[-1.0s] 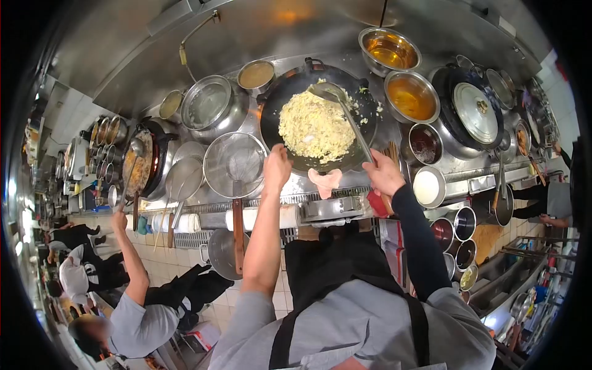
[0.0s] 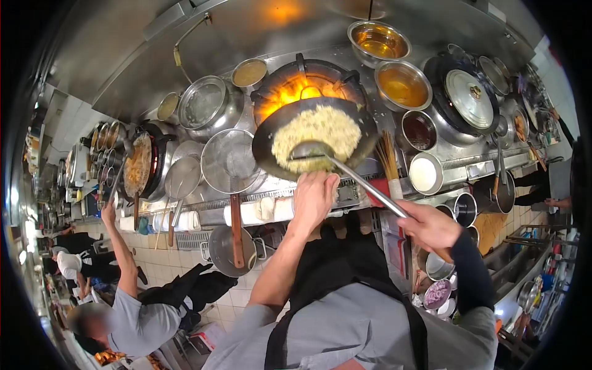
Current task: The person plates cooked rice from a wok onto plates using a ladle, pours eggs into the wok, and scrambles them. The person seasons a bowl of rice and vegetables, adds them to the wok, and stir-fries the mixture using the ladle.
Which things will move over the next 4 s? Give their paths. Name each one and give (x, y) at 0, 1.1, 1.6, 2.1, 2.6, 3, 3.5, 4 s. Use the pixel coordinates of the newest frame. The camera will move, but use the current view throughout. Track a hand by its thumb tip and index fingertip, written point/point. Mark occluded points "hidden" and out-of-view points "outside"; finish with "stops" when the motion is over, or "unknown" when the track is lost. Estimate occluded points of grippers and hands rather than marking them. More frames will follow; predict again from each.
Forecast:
black wok: (314, 137) (309, 110) (310, 112) (307, 139) (308, 120) (307, 110) (308, 113) (310, 140)
long metal ladle: (361, 183) (336, 149) (342, 129) (357, 176) (366, 173) (318, 139) (315, 146) (336, 137)
small pink cloth: (331, 188) (304, 163) (315, 162) (322, 187) (311, 172) (308, 164) (311, 165) (321, 201)
egg fried rice: (316, 134) (303, 109) (306, 111) (308, 143) (307, 126) (303, 108) stops
left hand: (335, 175)/(327, 183) (328, 166)/(322, 170) (329, 164)/(323, 169) (325, 168)/(315, 179) (327, 173)/(320, 177) (325, 164)/(320, 164) (328, 164)/(321, 171) (337, 205)/(331, 207)
right hand: (402, 225)/(392, 209) (369, 184)/(363, 158) (365, 159)/(365, 140) (397, 199)/(384, 189) (405, 211)/(399, 187) (344, 175)/(345, 156) (344, 177)/(340, 159) (364, 175)/(362, 168)

